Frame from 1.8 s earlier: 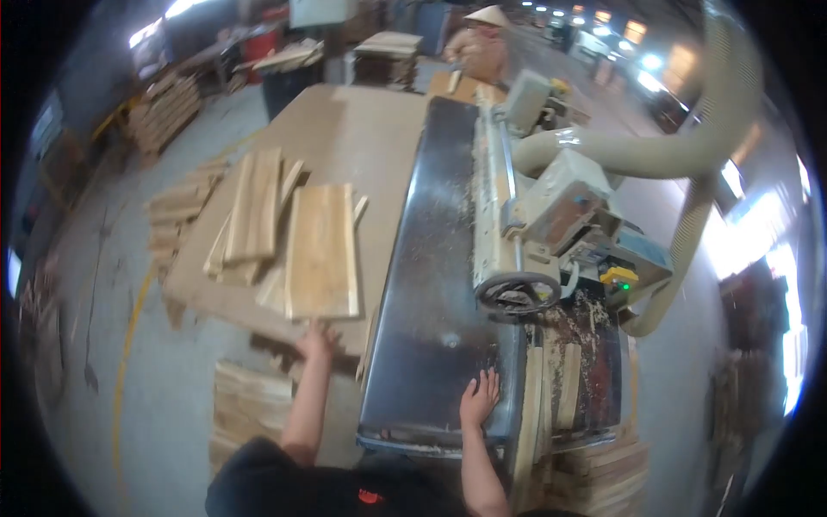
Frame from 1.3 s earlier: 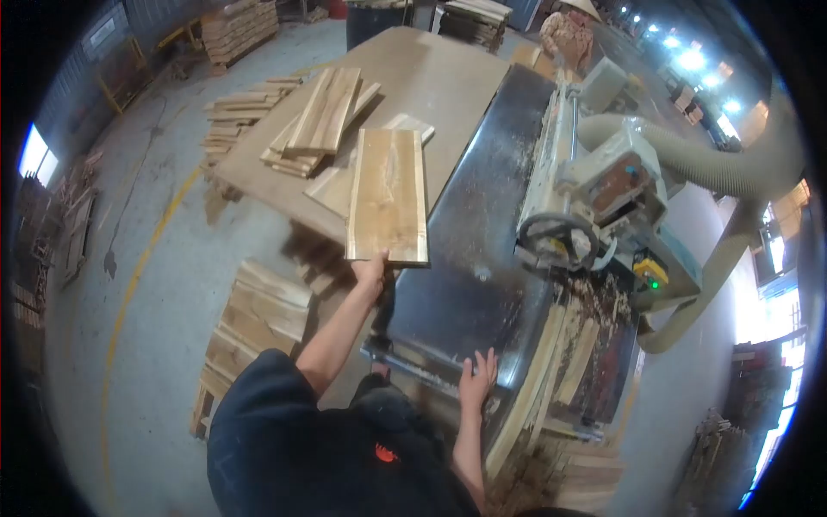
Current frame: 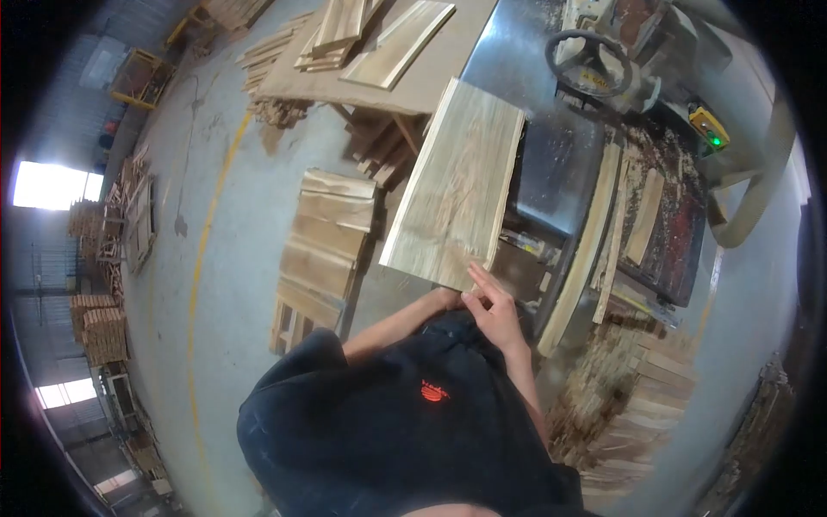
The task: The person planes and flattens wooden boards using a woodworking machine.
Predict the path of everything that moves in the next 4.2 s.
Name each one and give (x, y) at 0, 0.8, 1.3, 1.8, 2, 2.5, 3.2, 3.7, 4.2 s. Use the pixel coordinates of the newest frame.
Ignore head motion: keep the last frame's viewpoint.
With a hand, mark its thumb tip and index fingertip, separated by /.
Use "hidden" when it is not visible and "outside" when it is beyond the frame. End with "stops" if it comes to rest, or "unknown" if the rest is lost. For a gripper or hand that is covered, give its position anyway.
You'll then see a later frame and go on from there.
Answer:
wide tan board with pale edges: (455, 185) (537, 211) (546, 200) (562, 150) (561, 112) (523, 51) (548, 54) (541, 26) (541, 26)
tapered board with cream edges: (398, 44) (398, 44) (398, 44) (398, 44) (398, 44) (398, 44) (410, 59) (397, 105) (465, 173)
left hand: (481, 282)/(487, 275) (461, 240)/(457, 253) (471, 275)/(465, 215) (482, 238)/(488, 198) (498, 212)/(502, 170) (511, 130)/(513, 112) (384, 63)/(373, 65) (375, 122)/(361, 119) (446, 208)/(425, 193)
right hand: (466, 295)/(471, 269) (506, 286)/(511, 264) (528, 283)/(525, 279) (546, 259)/(518, 272) (560, 226)/(535, 238) (581, 174)/(567, 189) (587, 137)/(574, 142) (535, 182)/(528, 185) (480, 256)/(483, 253)

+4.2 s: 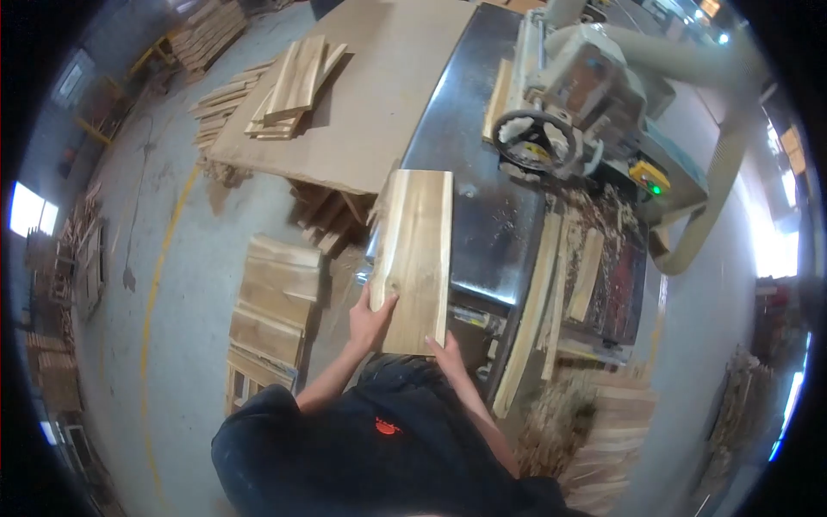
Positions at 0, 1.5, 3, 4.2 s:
tapered board with cream edges: (412, 258) (509, 193) (492, 28) (492, 28)
left hand: (396, 295)/(374, 279) (497, 183)/(481, 171) (445, 266)/(446, 245) (441, 374)/(450, 377)
right hand: (429, 334)/(431, 329) (518, 241)/(507, 255) (617, 286)/(644, 291) (530, 259)/(560, 261)

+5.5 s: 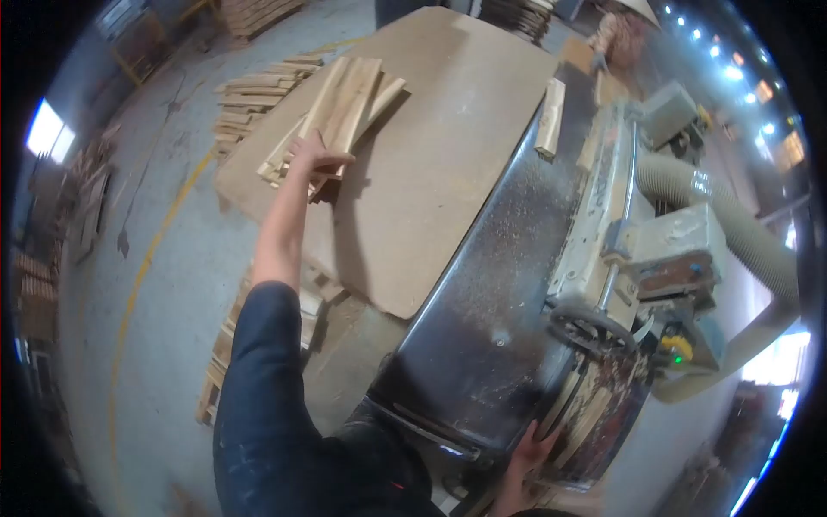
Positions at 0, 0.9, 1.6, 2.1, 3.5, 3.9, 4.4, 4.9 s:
streaked medium-width plank: (339, 111) (388, 365) (485, 423) (533, 411) (544, 354) (549, 339) (562, 338) hidden
narrow pale wood strip: (550, 116) (550, 116) (550, 116) (550, 116) (550, 116) (538, 168) (497, 378) (529, 438)
left hand: (345, 159)/(318, 138) (332, 382)/(382, 369) (459, 459)/(451, 431) (510, 429)/(510, 410) (529, 316)/(520, 287) (537, 234)/(539, 210) (473, 399)/(479, 378) (518, 425)/(525, 405)
right hand: (535, 424)/(561, 427) (536, 423)/(560, 424) (448, 484)/(457, 475) (461, 459)/(493, 449) (489, 399)/(532, 399) (504, 375)/(545, 374) (490, 396)/(510, 381) (450, 473)/(479, 463)

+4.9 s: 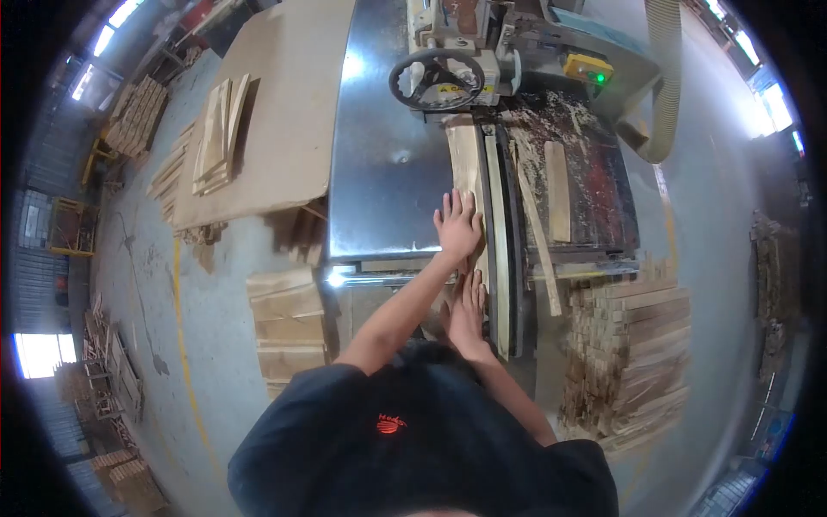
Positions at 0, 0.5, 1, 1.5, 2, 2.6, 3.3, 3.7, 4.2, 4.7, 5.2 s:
wide tan board with pale edges: hidden hidden outside outside (293, 101) (281, 164) (275, 186) (333, 171) (369, 196) (424, 211) (436, 193)
narrow pale wood strip: (468, 200) (466, 174) (468, 159) (463, 142) (463, 135) hidden hidden hidden hidden hidden hidden
left hand: (476, 215)/(467, 193) (475, 167)/(459, 147) (470, 139)/(457, 124) (382, 197)/(377, 181) (317, 119)/(285, 113) (301, 195)/(271, 193) (282, 218)/(278, 221) (338, 204)/(318, 194) (375, 231)/(363, 214) (404, 233)/(386, 215) (421, 216)/(395, 198)
right hand: (445, 300)/(463, 270) (442, 258)/(466, 224) (439, 221)/(465, 190) (445, 171)/(464, 155) (441, 139)/(458, 128) (439, 202)/(446, 193) (442, 202)/(447, 192) (442, 202)/(447, 193) (398, 269)/(417, 228) (444, 303)/(455, 257) (430, 289)/(466, 240)

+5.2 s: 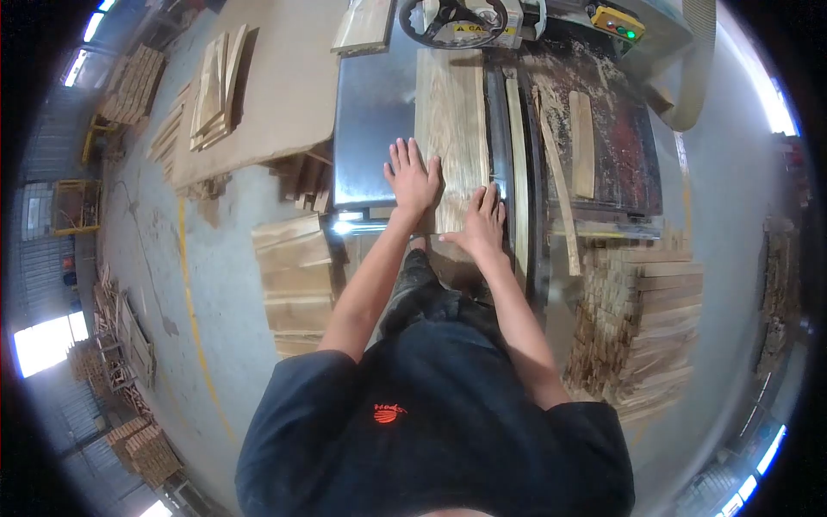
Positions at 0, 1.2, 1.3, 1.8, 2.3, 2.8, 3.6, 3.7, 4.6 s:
wide tan board with pale edges: (452, 136) (443, 66) (443, 66) (443, 66) (443, 66) hidden hidden hidden hidden
tapered board with cream edges: (364, 25) (364, 25) (364, 25) (376, 10) (398, 90) (461, 133) (470, 102) (468, 87) (452, 59)
left hand: (435, 159)/(407, 140) (407, 56)/(402, 52) (398, 54)/(395, 49) (367, 23)/(347, 28) (403, 127)/(375, 114) (464, 187)/(447, 162) (465, 100)/(442, 80) (461, 91)/(437, 73) (306, 45)/(281, 29)
right hand: (443, 239)/(484, 188) (461, 135)/(486, 121) (467, 141)/(480, 129) (470, 138)/(480, 128) (433, 165)/(440, 153) (454, 250)/(469, 219) (452, 156)/(472, 136) (452, 149)/(471, 129) (461, 129)/(471, 116)

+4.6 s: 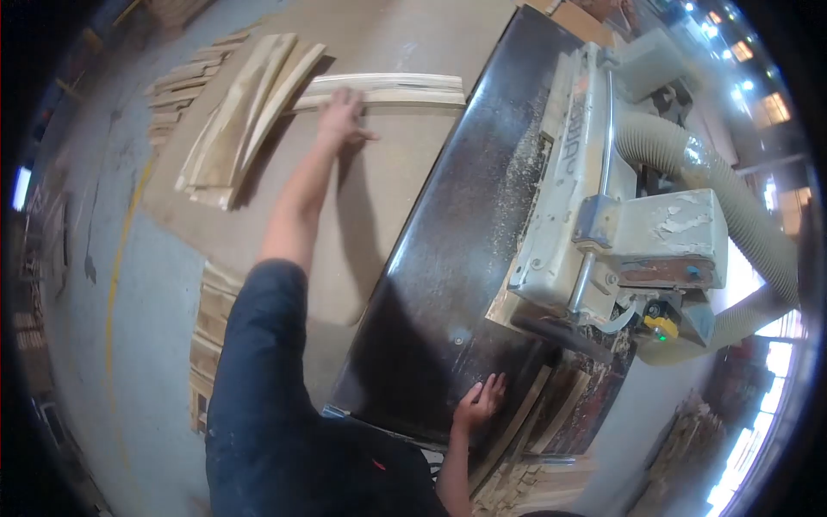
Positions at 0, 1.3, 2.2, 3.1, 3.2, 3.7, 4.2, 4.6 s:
streaked medium-width plank: (377, 90) (385, 89) (417, 399) (499, 413) (505, 403) (514, 377) (516, 349) (520, 335)
left hand: (376, 145)/(361, 95) (380, 114)/(347, 89) (402, 429)/(380, 399) (495, 414)/(476, 381) (500, 405)/(480, 371) (517, 359)/(498, 329) (444, 399)/(446, 378) (436, 217)/(405, 166)
right hand: (480, 384)/(495, 373) (483, 386)/(494, 373) (463, 414)/(467, 403) (431, 457)/(467, 444) (435, 453)/(469, 436) (459, 416)/(486, 399) (481, 380)/(510, 368) (498, 364)/(525, 356)

